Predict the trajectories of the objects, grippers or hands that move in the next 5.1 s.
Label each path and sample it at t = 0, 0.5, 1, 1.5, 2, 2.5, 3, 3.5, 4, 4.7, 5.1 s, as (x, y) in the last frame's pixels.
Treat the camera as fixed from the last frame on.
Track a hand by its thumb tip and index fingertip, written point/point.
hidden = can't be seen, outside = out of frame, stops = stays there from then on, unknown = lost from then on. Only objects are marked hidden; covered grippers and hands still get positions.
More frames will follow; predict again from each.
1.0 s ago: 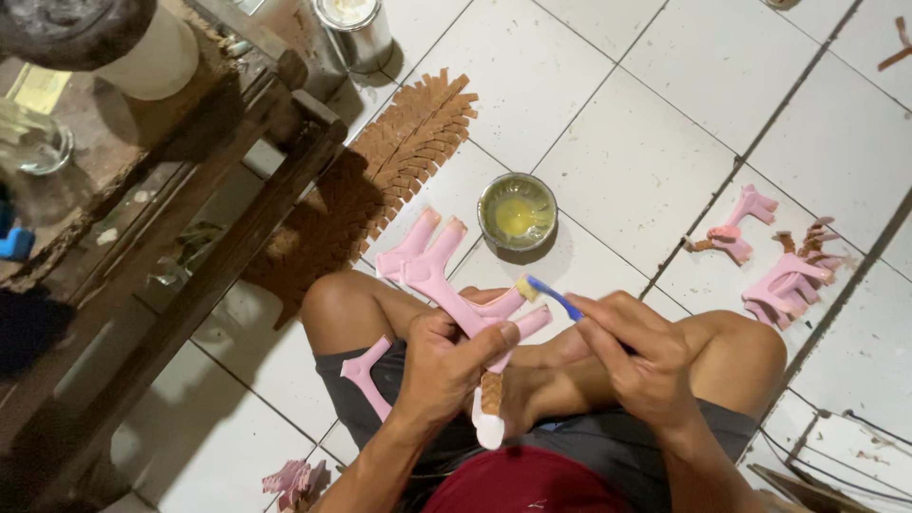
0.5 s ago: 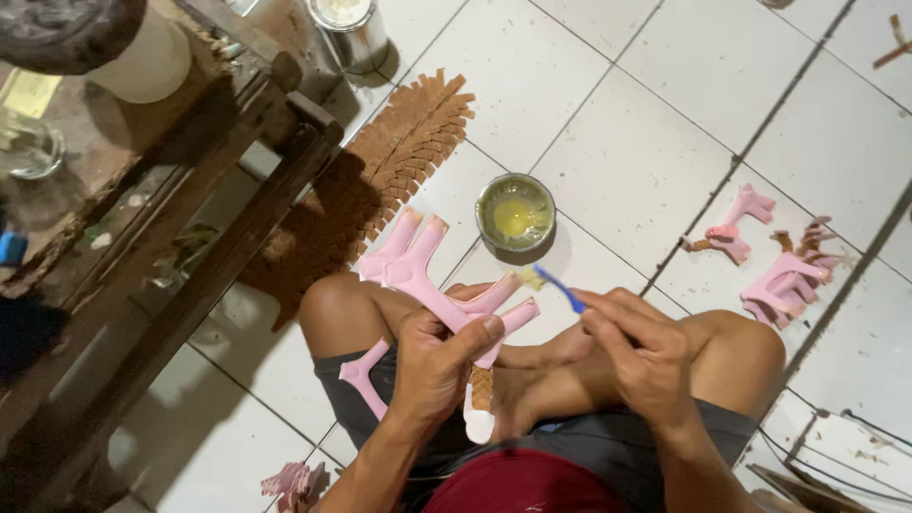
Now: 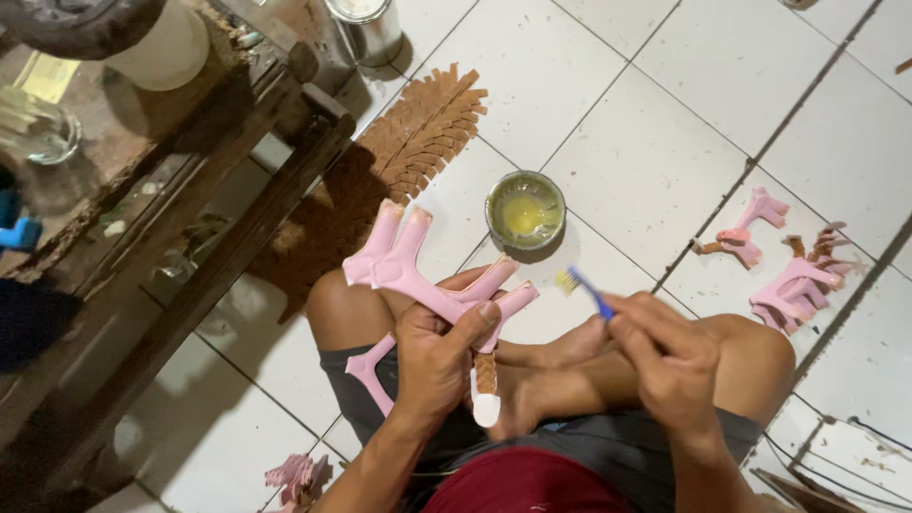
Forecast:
blue toothbrush: (597, 299) (588, 309) (593, 276) (814, 337) (766, 324) (754, 330) (754, 328) (755, 326) (760, 322) (804, 302) (744, 259)
bunch of pink sandal straps: (433, 296) (433, 300) (459, 294) (576, 270) (705, 260) (731, 249) (726, 249) (722, 252) (741, 235) stops
left hand: (490, 308)/(495, 269) (489, 306)/(495, 269) (506, 306)/(515, 273) (573, 284)/(576, 271) (688, 268)/(680, 267) (716, 254)/(710, 247) (711, 254)/(708, 246) (712, 252)/(703, 246) (701, 251)/(699, 220) (412, 258)/(403, 242) (377, 365)/(347, 360)
right hand: (613, 314)/(603, 288) (597, 324)/(585, 297) (617, 304)/(609, 282) (803, 352)/(803, 338) (760, 346)/(758, 332) (746, 352)/(743, 338) (746, 348)/(737, 335) (748, 346)/(739, 331) (752, 344)/(740, 332) (792, 320)/(780, 316) (737, 281)/(730, 268)

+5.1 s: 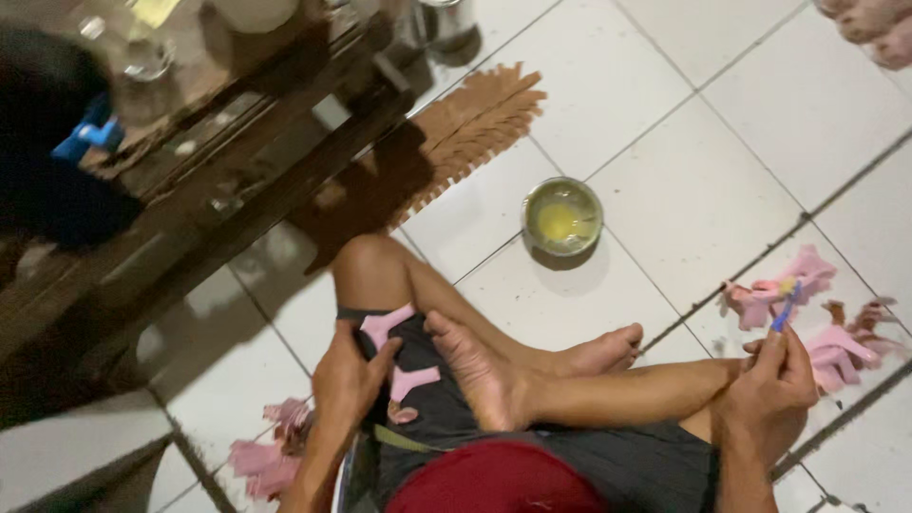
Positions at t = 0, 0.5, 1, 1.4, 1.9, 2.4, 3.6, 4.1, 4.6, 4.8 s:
blue toothbrush: (782, 313) (573, 228) (740, 271) (605, 309) (614, 316) (642, 332) (627, 330) (746, 322) (804, 372) (793, 379)
pink sandal strap: (390, 356) (454, 326) (489, 315) (539, 341) (551, 349) (561, 304) (516, 271) (606, 270) (834, 285) (885, 295)
left hand: (388, 337)/(361, 325) (453, 306)/(456, 293) (490, 295)/(500, 276) (540, 313)/(552, 284) (545, 317)/(563, 289) (553, 322)/(561, 294) (539, 310)/(563, 295) (531, 287)/(555, 284) (653, 269)/(648, 270) (707, 271)/(703, 277)
right hand: (770, 335)/(766, 320) (579, 234)/(579, 231) (741, 302)/(744, 283) (624, 336)/(623, 307) (636, 336)/(639, 306) (606, 342)/(599, 336) (634, 350)/(633, 320) (744, 350)/(744, 333) (792, 398)/(797, 385) (779, 401)/(780, 387)

